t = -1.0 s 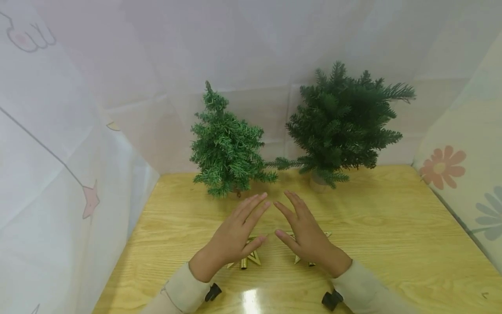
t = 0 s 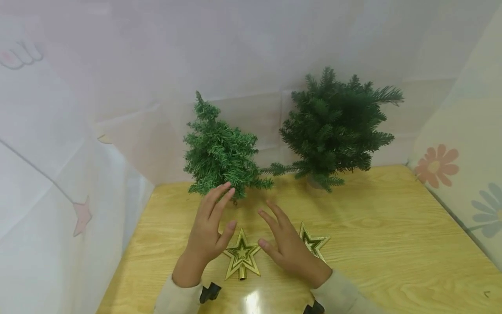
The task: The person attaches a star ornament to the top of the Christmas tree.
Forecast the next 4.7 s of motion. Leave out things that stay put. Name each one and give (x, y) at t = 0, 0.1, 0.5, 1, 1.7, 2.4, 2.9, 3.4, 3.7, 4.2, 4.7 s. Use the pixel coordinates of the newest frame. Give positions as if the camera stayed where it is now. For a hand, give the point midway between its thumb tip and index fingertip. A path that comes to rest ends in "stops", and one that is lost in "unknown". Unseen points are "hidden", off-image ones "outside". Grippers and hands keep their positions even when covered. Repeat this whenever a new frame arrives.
left hand: (228, 206) (224, 204) (215, 199) (205, 188) (203, 192) (204, 199) (206, 201) (207, 201) (209, 200) (209, 202) (211, 204)
right hand: (253, 225) (253, 226) (248, 229) (243, 238) (242, 240) (243, 245) (244, 247) (243, 249) stops

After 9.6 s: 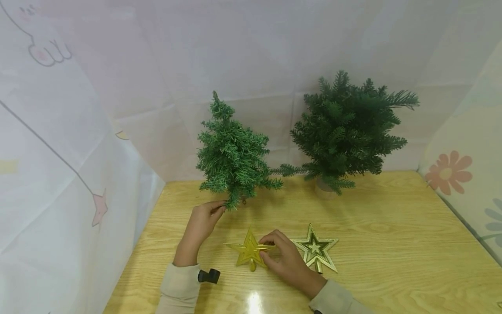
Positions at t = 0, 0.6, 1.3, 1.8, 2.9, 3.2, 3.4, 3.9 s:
right hand: (253, 249) (253, 250) (249, 255) (249, 256) (247, 259) stops

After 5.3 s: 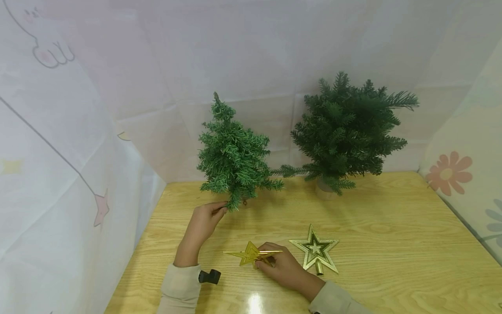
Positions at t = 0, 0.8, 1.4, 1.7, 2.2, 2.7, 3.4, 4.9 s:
gold star tree topper: (252, 254) (254, 248) (257, 243) (258, 239) (258, 233) (259, 217) (260, 206) (253, 189)
right hand: (247, 263) (250, 257) (253, 255) (252, 250) (253, 242) (253, 227) (252, 216) (247, 200)

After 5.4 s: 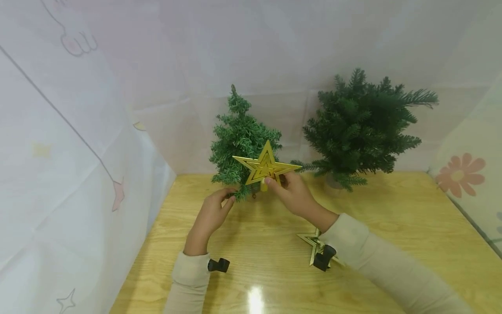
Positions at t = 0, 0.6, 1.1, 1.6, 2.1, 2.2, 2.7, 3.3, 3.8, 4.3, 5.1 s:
gold star tree topper: (267, 165) (264, 153) (261, 148) (261, 143) (254, 137) (253, 134) (250, 124) (248, 123) (245, 115) (242, 106) (240, 90)
right hand: (259, 179) (258, 163) (256, 156) (256, 150) (252, 143) (250, 141) (248, 131) (246, 128) (243, 121) (241, 112) (237, 98)

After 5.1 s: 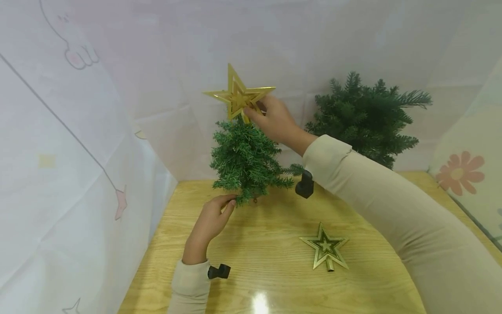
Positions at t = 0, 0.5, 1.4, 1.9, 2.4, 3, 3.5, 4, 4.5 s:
gold star tree topper: (238, 96) (236, 88) (232, 80) (229, 73) (225, 64) (225, 62) (226, 66) (229, 71) (229, 73)
right hand: (236, 104) (233, 96) (230, 90) (227, 84) (223, 73) (222, 72) (223, 75) (226, 81) (226, 83)

